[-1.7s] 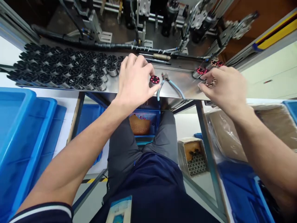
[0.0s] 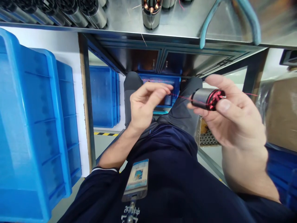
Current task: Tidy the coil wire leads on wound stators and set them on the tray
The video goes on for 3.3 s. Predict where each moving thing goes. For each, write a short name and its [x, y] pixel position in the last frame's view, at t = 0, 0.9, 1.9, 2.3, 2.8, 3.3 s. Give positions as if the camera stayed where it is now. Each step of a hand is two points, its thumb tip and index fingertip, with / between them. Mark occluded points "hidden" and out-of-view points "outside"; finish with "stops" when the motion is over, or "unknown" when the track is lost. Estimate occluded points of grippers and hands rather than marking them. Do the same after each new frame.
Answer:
stator with red windings: [208, 99] [205, 93] [190, 113] [191, 116] [187, 115] [184, 118]
left hand: [163, 87]/[167, 91] [198, 124]/[184, 87] [202, 118]/[209, 109] [201, 124]/[208, 117] [192, 114]/[198, 109] [193, 126]/[198, 116]
right hand: [210, 100]/[208, 80] [200, 100]/[215, 81] [206, 99]/[205, 101] [202, 117]/[202, 112] [199, 113]/[193, 97] [203, 113]/[205, 123]

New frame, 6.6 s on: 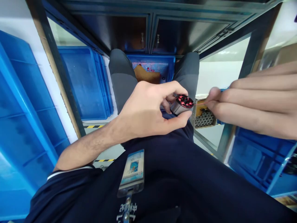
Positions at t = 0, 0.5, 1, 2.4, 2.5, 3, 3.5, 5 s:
stator with red windings: [182, 104] [181, 48] hidden hidden hidden hidden hidden hidden
stator with copper windings: hidden hidden hidden [187, 77] [195, 86] [215, 71] [213, 57] [193, 92]
left hand: [183, 111]/[190, 103] [191, 111]/[183, 113] unknown

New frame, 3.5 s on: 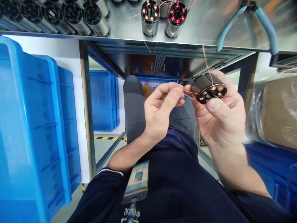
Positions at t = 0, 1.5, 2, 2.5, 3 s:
stator with copper windings: [209, 89] [195, 113] [190, 113] [188, 118] [187, 121]
left hand: [179, 85]/[179, 88] [199, 115]/[198, 103] [193, 114]/[193, 106] [192, 116]/[198, 113] [195, 121]/[189, 110]
right hand: [197, 99]/[210, 73] [195, 104]/[195, 108] [200, 115]/[197, 108] [200, 115]/[192, 89] [194, 105]/[198, 108]

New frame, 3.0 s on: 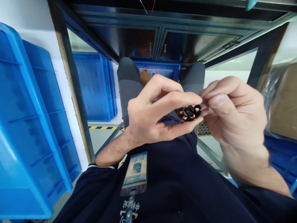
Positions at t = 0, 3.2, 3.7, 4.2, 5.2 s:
stator with copper windings: [189, 112] [193, 132] [208, 128] hidden hidden
stator with copper windings: outside outside outside outside [206, 85]
left hand: [202, 114]/[198, 100] [191, 128]/[196, 125] unknown

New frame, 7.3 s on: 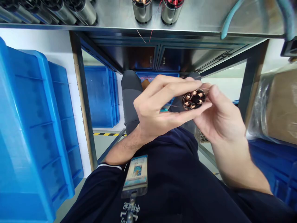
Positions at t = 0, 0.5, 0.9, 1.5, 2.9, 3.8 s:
stator with copper windings: [194, 99] [190, 106] [191, 114] [188, 117] [189, 127] [193, 127]
left hand: [209, 110]/[209, 86] [213, 118]/[199, 100] [198, 124]/[212, 103] [203, 131]/[204, 112] [184, 129]/[182, 108] [194, 134]/[205, 119]
right hand: [204, 86]/[196, 95] [198, 102]/[202, 98] [196, 106]/[204, 99] [197, 107]/[199, 108] [196, 127]/[205, 129] unknown

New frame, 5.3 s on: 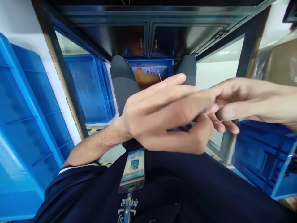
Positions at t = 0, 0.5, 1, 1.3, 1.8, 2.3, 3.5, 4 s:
stator with copper windings: [188, 126] [188, 91] outside outside outside stops
stator with red windings: hidden hidden hidden hidden hidden [174, 65] [209, 43] [179, 78]
left hand: [192, 113]/[196, 121] [186, 108]/[196, 105] [193, 23]/outside outside [158, 64]/[149, 42] [193, 95]/[185, 51] [142, 59]/[139, 66] [200, 83]/[187, 59]
right hand: [218, 117]/[215, 124] [227, 107]/[217, 102] outside outside outside unknown

